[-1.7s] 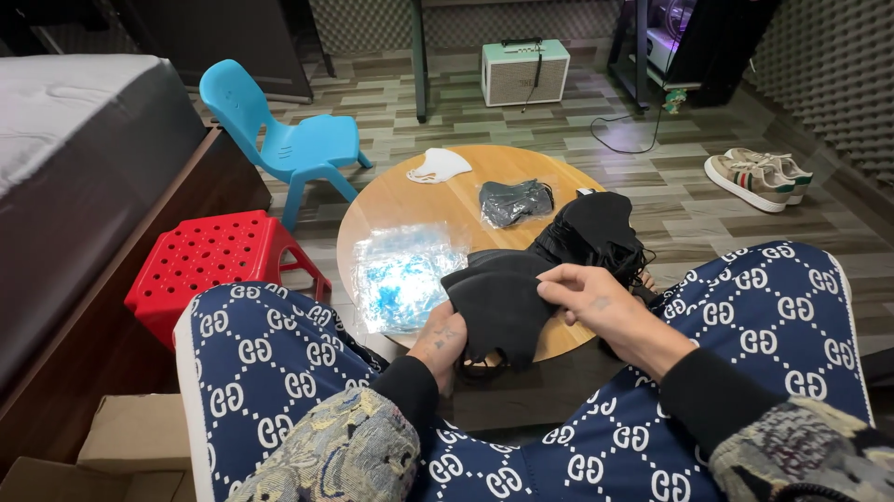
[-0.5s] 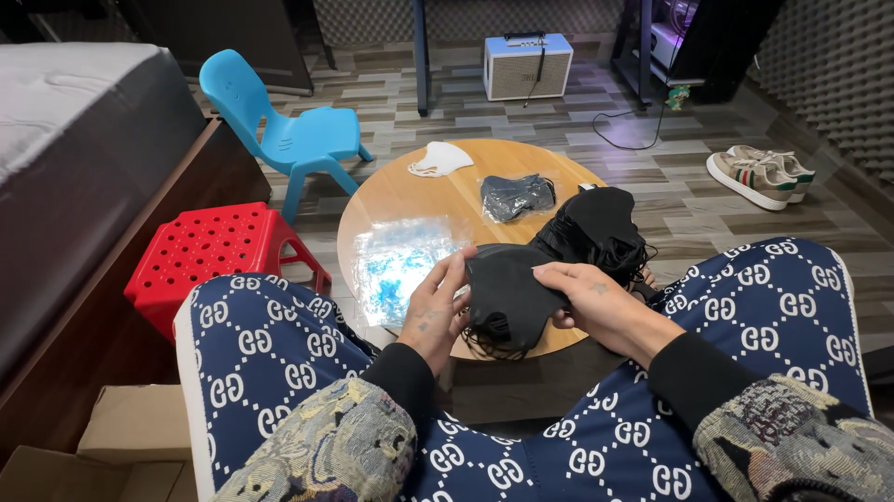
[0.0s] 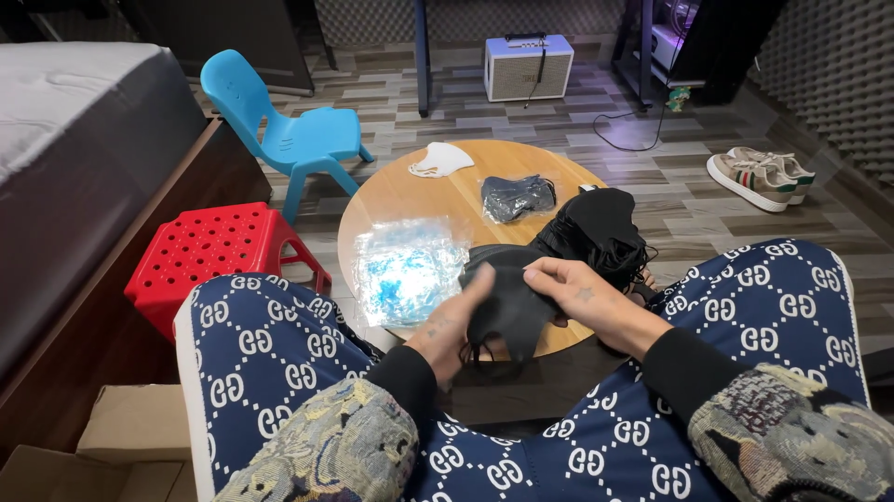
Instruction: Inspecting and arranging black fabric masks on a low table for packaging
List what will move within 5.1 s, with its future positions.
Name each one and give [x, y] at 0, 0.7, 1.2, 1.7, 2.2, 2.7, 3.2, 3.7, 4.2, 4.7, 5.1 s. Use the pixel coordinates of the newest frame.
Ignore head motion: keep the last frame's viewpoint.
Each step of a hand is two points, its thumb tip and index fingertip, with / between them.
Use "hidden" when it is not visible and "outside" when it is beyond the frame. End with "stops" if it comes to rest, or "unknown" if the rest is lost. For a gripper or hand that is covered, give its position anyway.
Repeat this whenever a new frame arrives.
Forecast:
stack of black fabric masks: [506, 304] [468, 304] [468, 303] [465, 300] [461, 292] [490, 296] [502, 298] [507, 299] [496, 296] [461, 292] [460, 291]
black fabric mask: hidden [515, 273] [517, 274] [527, 277] [505, 295] [502, 294] hidden hidden hidden hidden hidden
left hand: [493, 261]/[498, 281] [463, 282]/[455, 297] [461, 285]/[454, 297] [459, 279]/[452, 294] [465, 273]/[469, 290] [467, 258]/[474, 284] [478, 264]/[481, 281] [453, 257]/[475, 256] [492, 287]/[487, 302] [452, 286]/[453, 299] [453, 284]/[450, 297]
right hand: [528, 274]/[516, 284] [530, 295]/[524, 275] [543, 293]/[556, 266] [569, 262]/[566, 260] [548, 276]/[540, 274] [536, 278]/[536, 279] [525, 269]/[521, 277] [526, 263]/[517, 286] [522, 261]/[517, 282] [530, 299]/[521, 276] [528, 300]/[524, 284]

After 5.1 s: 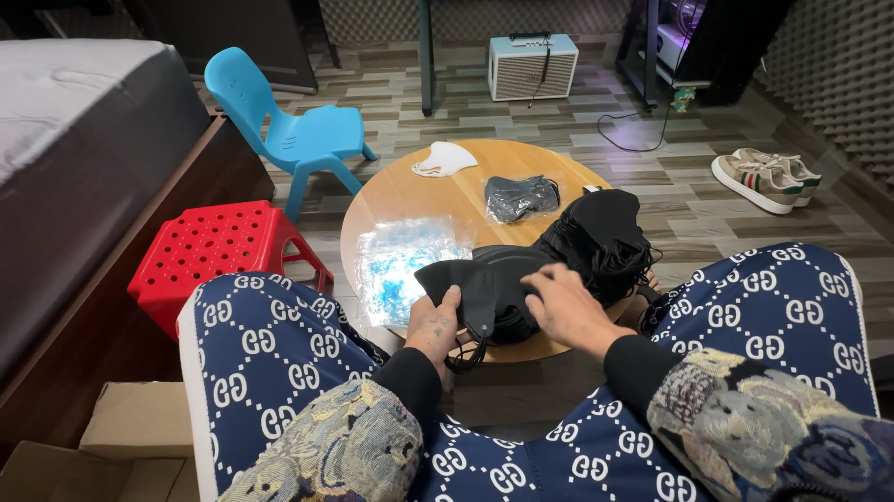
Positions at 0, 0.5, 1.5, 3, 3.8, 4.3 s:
stack of black fabric masks: [462, 290] [460, 290] [472, 291] [518, 296] [498, 295] [466, 289]
black fabric mask: [511, 275] [513, 280] [507, 293] hidden hidden hidden
left hand: [456, 283]/[452, 296] [455, 283]/[450, 294] [481, 274]/[479, 292] [470, 262]/[481, 257] [492, 295]/[487, 306] [458, 286]/[454, 294]
right hand: [531, 300]/[526, 283] [540, 292]/[539, 284] [548, 272]/[543, 267] [540, 268]/[526, 284] [533, 258]/[522, 267] [531, 298]/[525, 275]

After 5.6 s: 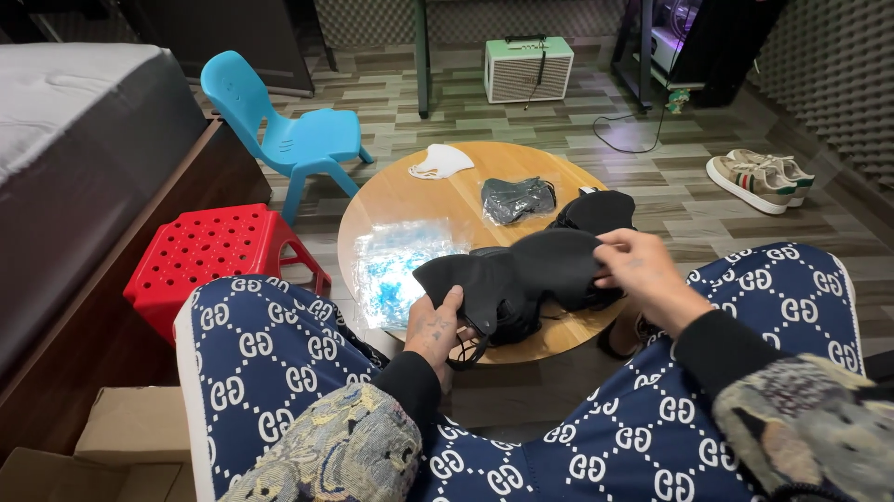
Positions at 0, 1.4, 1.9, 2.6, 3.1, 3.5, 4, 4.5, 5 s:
stack of black fabric masks: [461, 286] [502, 295] [516, 297] [502, 294] [466, 293] [465, 293] [467, 294] [457, 285] [486, 293]
black fabric mask: hidden hidden hidden hidden [512, 274] [512, 274] [514, 278] [541, 272] [505, 298]
left hand: [458, 282]/[458, 293] [467, 241]/[475, 273] [475, 249]/[482, 245] [501, 291]/[497, 305] [458, 283]/[459, 295] [458, 287]/[454, 295] [460, 287]/[454, 297] [454, 273]/[449, 284] [488, 282]/[479, 286]
right hand: [599, 248]/[594, 241] [543, 270]/[549, 268] [532, 265]/[521, 274] [525, 262]/[516, 274] [527, 306]/[522, 280] [530, 300]/[528, 287] [535, 301]/[535, 289] [580, 261]/[574, 248] [532, 277]/[530, 272]

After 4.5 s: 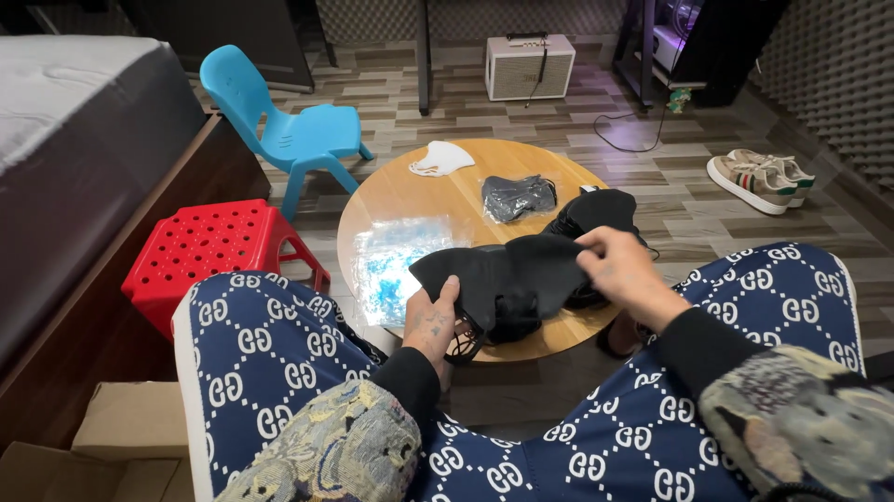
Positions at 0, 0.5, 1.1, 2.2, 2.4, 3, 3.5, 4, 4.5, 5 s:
stack of black fabric masks: [458, 282] [487, 290] [500, 292] [506, 297] [492, 294] [469, 292] [466, 290] [465, 290] [468, 291] [467, 282]
black fabric mask: [542, 269] [506, 295] hidden hidden hidden hidden hidden hidden hidden hidden
black fabric mask: hidden hidden hidden hidden hidden [512, 271] [512, 271] [514, 272] [524, 273] [561, 271]
left hand: [455, 269]/[450, 280] [489, 278]/[479, 283] [487, 242]/[485, 273] [500, 271]/[495, 282] [482, 290]/[477, 301] [462, 284]/[451, 292] [458, 284]/[447, 292] [459, 284]/[448, 291] [461, 285]/[446, 293] [466, 274]/[457, 283]
right hand: [581, 259]/[576, 246] [534, 274]/[531, 269] [531, 273]/[537, 266] [521, 261]/[512, 264] [526, 265]/[516, 271] [530, 298]/[524, 271] [529, 297]/[525, 283] [535, 291]/[543, 282] [560, 270]/[561, 265] [598, 245]/[587, 248]

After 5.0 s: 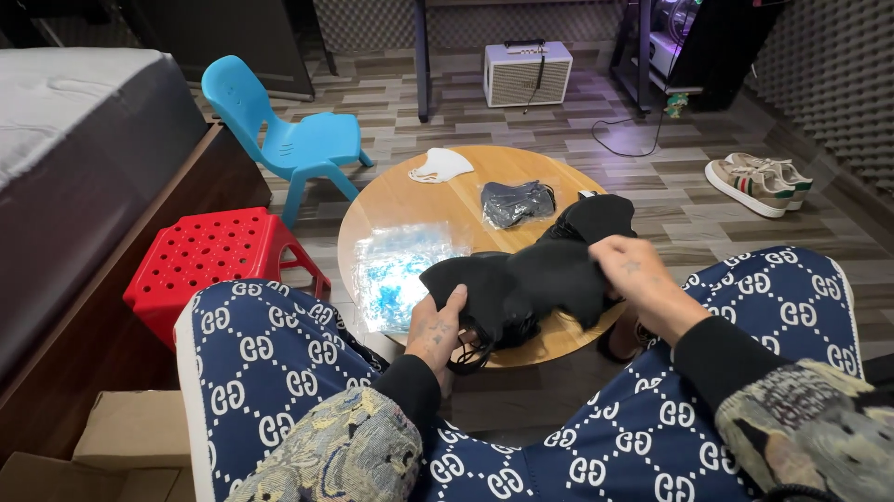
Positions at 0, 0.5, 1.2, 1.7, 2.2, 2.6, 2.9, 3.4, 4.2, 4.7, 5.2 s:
stack of black fabric masks: [465, 290] [490, 297] [503, 303] [508, 301] [508, 301] [498, 303] [470, 298] [469, 299] [468, 300] [467, 288] [485, 297]
black fabric mask: [559, 278] [502, 301] hidden hidden hidden hidden hidden hidden hidden hidden hidden
black fabric mask: hidden hidden hidden hidden hidden hidden [511, 280] [511, 280] [522, 280] [569, 262] [509, 300]
left hand: [464, 282]/[456, 291] [487, 279]/[478, 288] [483, 270]/[484, 286] [454, 264]/[473, 256] [461, 256]/[479, 257] [485, 300]/[479, 307] [463, 296]/[455, 301] [464, 296]/[452, 301] [465, 297]/[448, 301] [461, 286]/[454, 292] [486, 283]/[476, 288]
right hand: [595, 251]/[584, 254] [538, 276]/[543, 280] [525, 266]/[526, 268] [530, 270]/[515, 285] [525, 267]/[511, 283] [524, 261]/[520, 280] [532, 298]/[528, 280] [532, 300]/[529, 294] [554, 281]/[559, 264] [602, 245]/[600, 237] [538, 277]/[543, 273]

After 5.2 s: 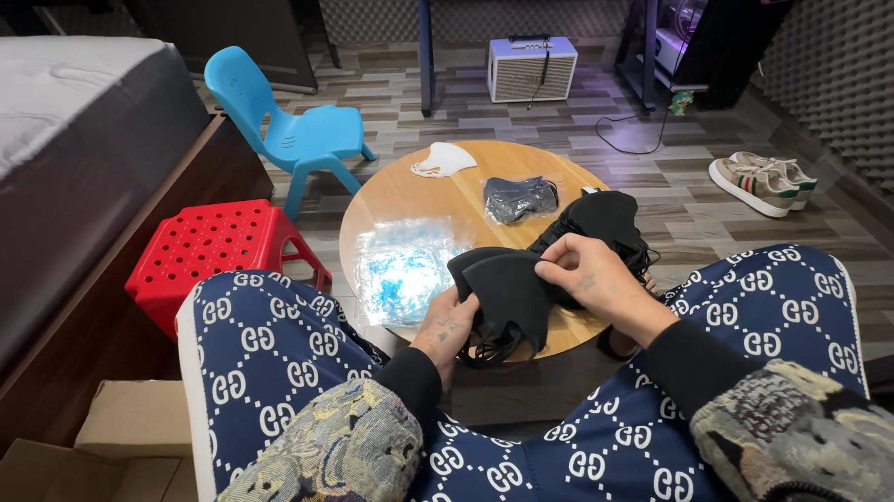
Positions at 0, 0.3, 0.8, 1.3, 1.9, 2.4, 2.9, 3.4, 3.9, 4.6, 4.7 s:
stack of black fabric masks: [486, 290] [498, 294] [511, 301] [512, 295] [507, 295] [470, 291] [468, 292] [468, 289] [473, 281] [500, 293] [502, 293]
black fabric mask: hidden hidden hidden hidden hidden [512, 270] [512, 270] [523, 271] [552, 276] [504, 290] hidden
left hand: [487, 276]/[477, 281] [496, 270]/[491, 284] [492, 268]/[491, 284] [467, 252]/[483, 245] [502, 283]/[501, 296] [463, 285]/[455, 294] [464, 284]/[448, 292] [466, 283]/[455, 292] [472, 273]/[468, 287] [500, 272]/[497, 287] [486, 257]/[490, 280]
right hand: [540, 272]/[545, 268] [534, 272]/[538, 270] [529, 261]/[525, 269] [531, 258]/[517, 282] [520, 254]/[517, 275] [531, 295]/[526, 282] [529, 305]/[526, 295] [554, 282]/[554, 261] [581, 250]/[566, 250] [536, 271]/[538, 272] [536, 270]/[540, 270]

